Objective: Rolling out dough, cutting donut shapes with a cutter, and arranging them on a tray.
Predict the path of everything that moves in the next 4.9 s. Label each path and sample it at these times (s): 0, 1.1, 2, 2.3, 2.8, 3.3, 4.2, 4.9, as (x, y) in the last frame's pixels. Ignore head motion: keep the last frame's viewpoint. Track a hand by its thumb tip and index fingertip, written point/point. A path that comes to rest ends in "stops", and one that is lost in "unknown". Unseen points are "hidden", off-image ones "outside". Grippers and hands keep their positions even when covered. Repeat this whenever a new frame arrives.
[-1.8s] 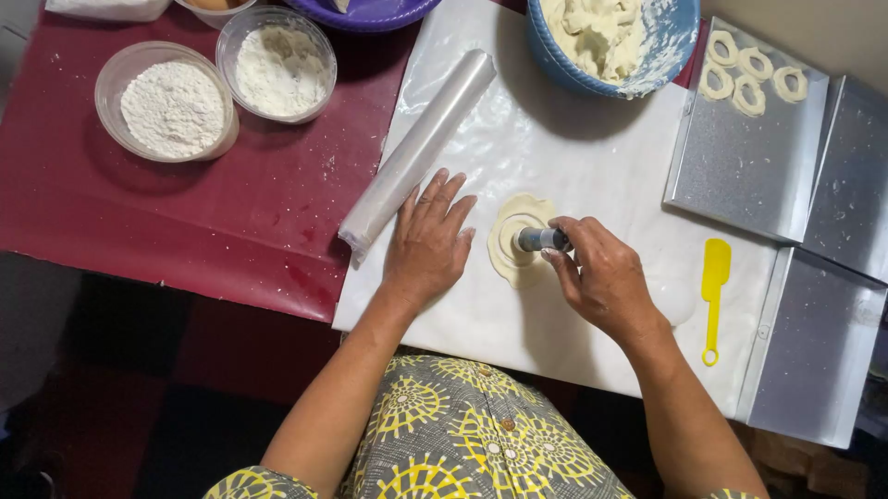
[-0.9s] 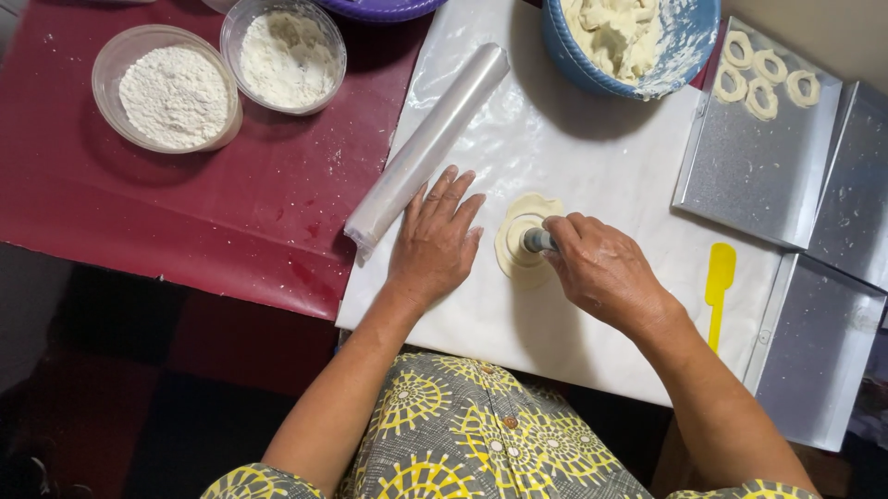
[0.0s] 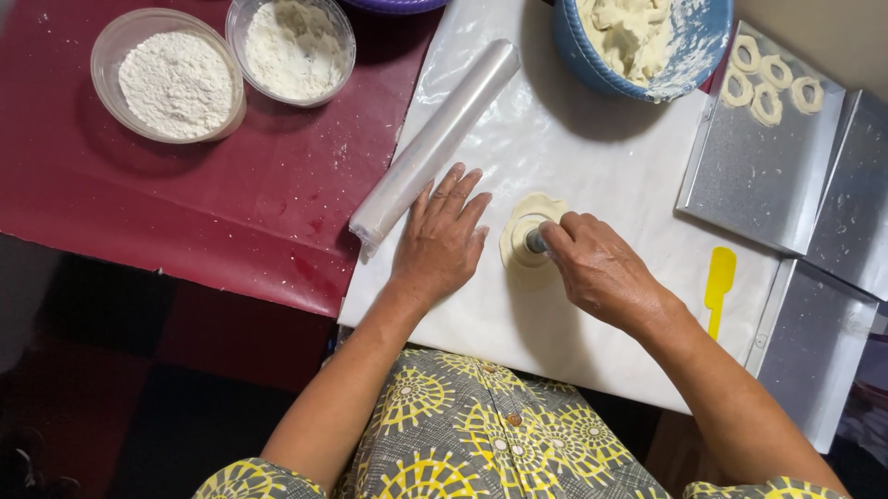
small dark cylindrical cutter: (537, 241) (537, 237) (532, 236) (535, 236) (629, 240) (632, 249) stops
lump of dough: hidden hidden hidden hidden hidden hidden (547, 274) (525, 268)
left hand: (483, 231)/(485, 196) (483, 231)/(486, 196) (485, 229)/(488, 197) (485, 230)/(487, 197) (488, 226)/(494, 192) (532, 214)/(544, 180) (525, 281)/(529, 274) (500, 280)/(525, 257)
right hand: (559, 252)/(551, 239) (545, 246)/(562, 240) (557, 251)/(550, 239) (565, 259)/(546, 253) (657, 260)/(640, 242) (595, 226)/(599, 202) (564, 301)/(578, 282) (524, 288)/(535, 276)

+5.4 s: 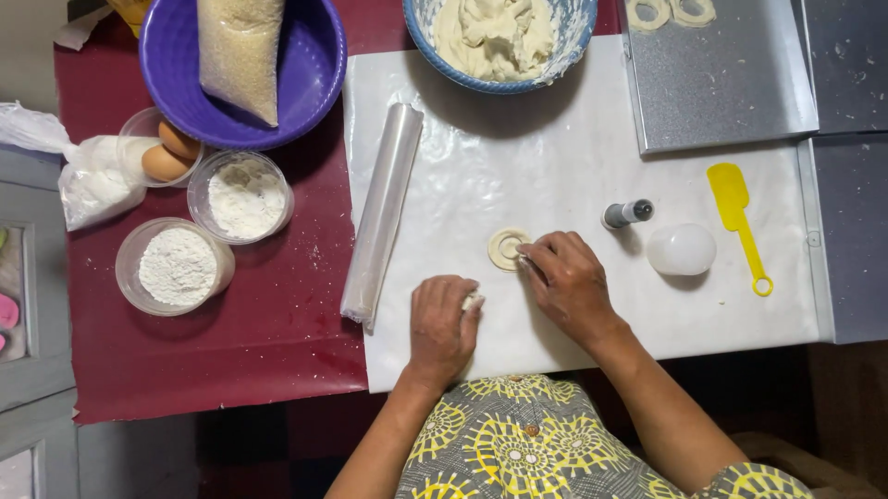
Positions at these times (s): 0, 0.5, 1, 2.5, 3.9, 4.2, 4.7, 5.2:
dough ring: (508, 249) (508, 249) (508, 249) (510, 247) (512, 249) (514, 246) (516, 252) (526, 260)
lump of dough: (472, 301) (456, 288) (456, 288) hidden hidden hidden hidden hidden
left hand: (479, 302)/(474, 284) (464, 308)/(447, 256) (465, 302)/(440, 257) (503, 238)/(503, 223) (506, 240)/(501, 235) (505, 238)/(501, 231) (507, 249)/(504, 243) (512, 256)/(514, 247)
right hand: (524, 263)/(521, 250) (508, 257)/(511, 253) (511, 257)/(511, 250) (520, 238)/(519, 223) (524, 244)/(526, 234) (529, 247)/(530, 231) (535, 255)/(535, 247) (546, 262)/(543, 253)

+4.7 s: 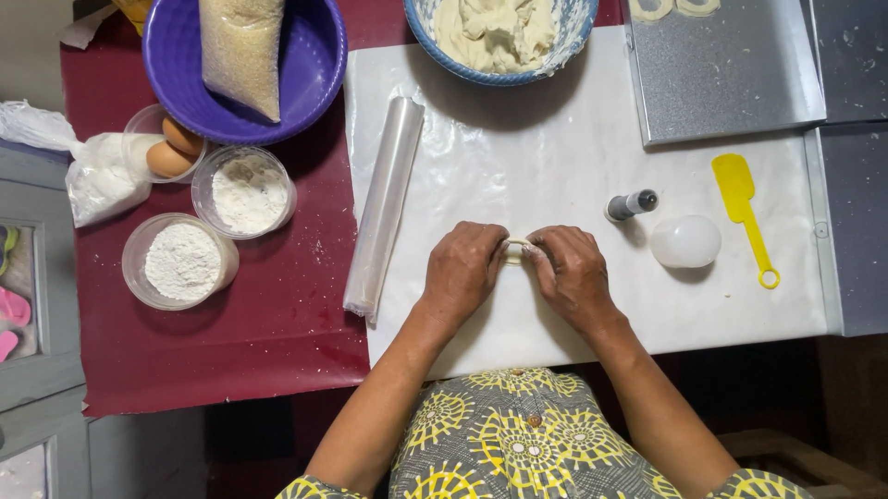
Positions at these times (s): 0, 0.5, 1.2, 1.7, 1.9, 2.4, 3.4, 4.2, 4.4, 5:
dough ring: (515, 249) (523, 258) (638, 209) (768, 55) (773, 19) (749, 17) (735, 19) (743, 2) stops
left hand: (504, 247)/(501, 240) (507, 253)/(509, 244) (622, 192)/(627, 170) (753, 35)/(756, 25) (759, 1)/outside outside (712, 10)/(720, 2) (709, 38)/(741, 16) (719, 72)/(754, 50) (447, 255)/(453, 229)
right hand: (532, 252)/(532, 244) (543, 259)/(540, 250) (658, 212)/(659, 200) (787, 54)/(787, 49) (790, 16)/(795, 10) (758, 20)/(761, 14) (754, 12)/(766, 7) (783, 21)/(784, 11) (812, 39)/(810, 34) (762, 190)/(764, 170)

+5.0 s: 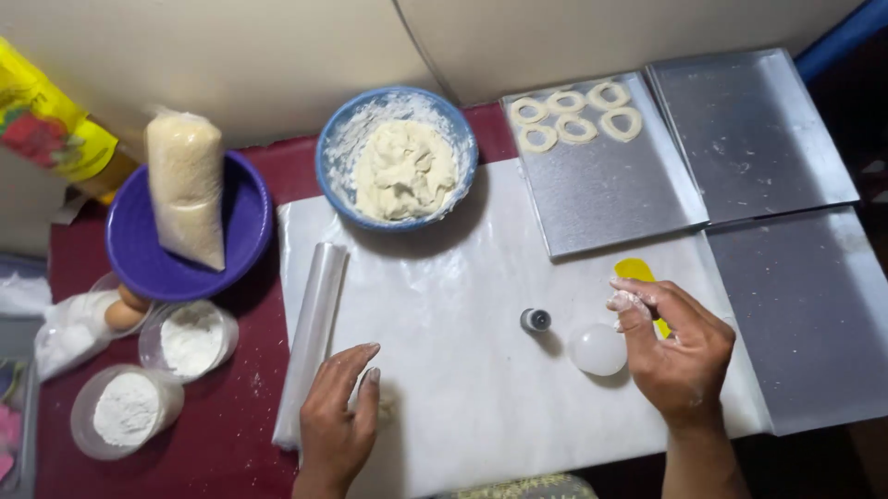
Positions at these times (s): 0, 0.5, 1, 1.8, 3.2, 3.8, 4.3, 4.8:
small dark cylindrical cutter: (536, 320) (536, 320) (536, 320) (536, 320) (536, 320) (536, 320) (568, 290) (539, 319)
lump of dough: (386, 406) (355, 425) (346, 405) (381, 199) hidden (385, 403) (386, 413) (388, 425)
left hand: (371, 375)/(375, 350) (360, 433)/(347, 392) (345, 375)/(367, 355) (378, 203)/(378, 176) (393, 264)/(424, 276) (381, 343)/(393, 381) (399, 384)/(422, 390) (387, 384)/(424, 347)
right hand: (620, 297)/(617, 280) (365, 428)/(360, 399) (366, 418)/(344, 394) (392, 202)/(398, 185) (397, 298)/(403, 282) (516, 373)/(540, 343) (565, 289)/(585, 263) (354, 445)/(364, 379)

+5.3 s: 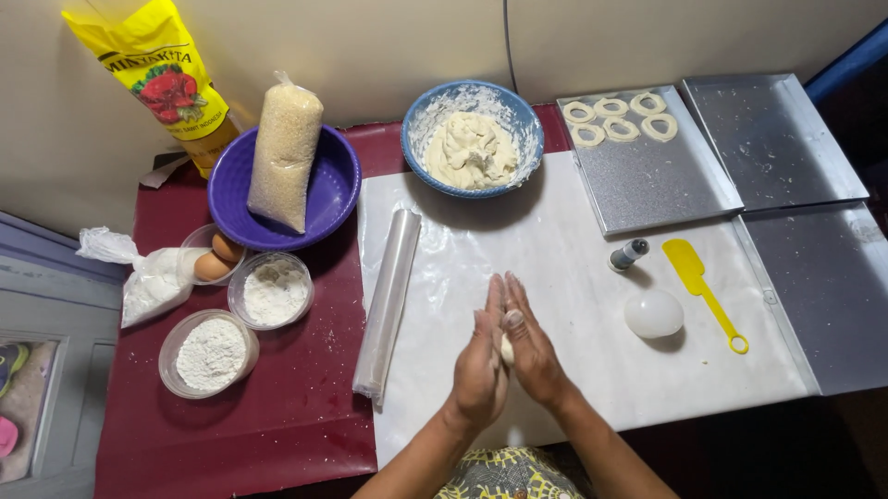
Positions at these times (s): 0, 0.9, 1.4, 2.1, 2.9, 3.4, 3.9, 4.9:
left hand: (471, 308)/(494, 279) (483, 322)/(494, 289) (458, 303)/(488, 280) (455, 296)/(484, 277) (492, 322)/(521, 302) (495, 311)/(521, 291) (463, 294)/(496, 271) (469, 300)/(500, 269)
right hand: (515, 311)/(511, 276) (500, 306)/(504, 262) (481, 352)/(484, 296) (481, 354)/(488, 299) (517, 291)/(509, 260) (481, 314)/(492, 263) (456, 390)/(448, 316) (471, 317)/(485, 257)

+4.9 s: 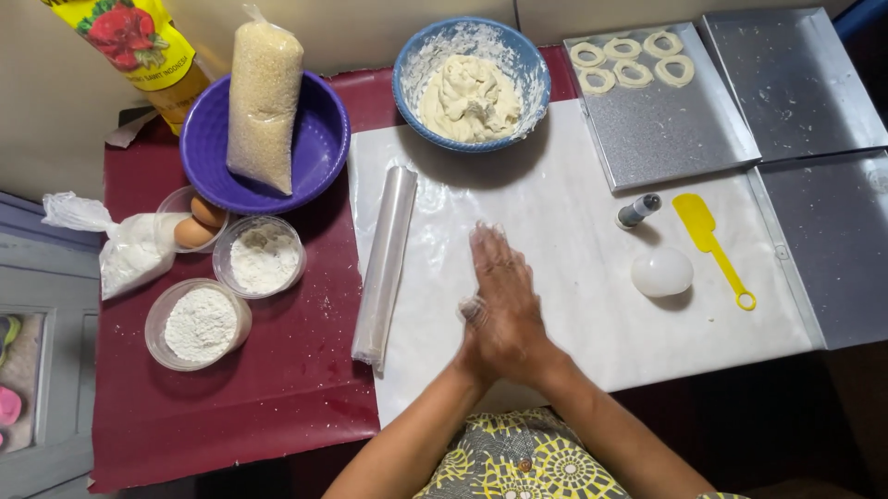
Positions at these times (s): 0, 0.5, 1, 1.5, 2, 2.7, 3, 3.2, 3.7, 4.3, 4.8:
lump of dough: hidden (496, 296) (512, 292) (506, 321) (497, 298) (498, 313) (498, 300) (502, 309) (512, 314) (500, 312) (509, 304)
left hand: (462, 280)/(495, 245) (463, 262)/(492, 242) (505, 290)/(516, 286) (489, 286)/(498, 302) (481, 282)/(493, 290) (481, 291)/(498, 304) (483, 282)/(494, 293) (481, 284)/(493, 295) (493, 293)/(500, 307) (470, 284)/(483, 295) (490, 292)/(500, 308)
right hand: (465, 299)/(479, 235) (520, 258)/(512, 230) (513, 299)/(512, 286) (523, 317)/(510, 305) (502, 306)/(495, 301) (510, 298)/(509, 299) (504, 299)/(505, 301) (516, 294)/(512, 301) (531, 278)/(519, 304) (516, 307)/(507, 315) (515, 279)/(506, 288)

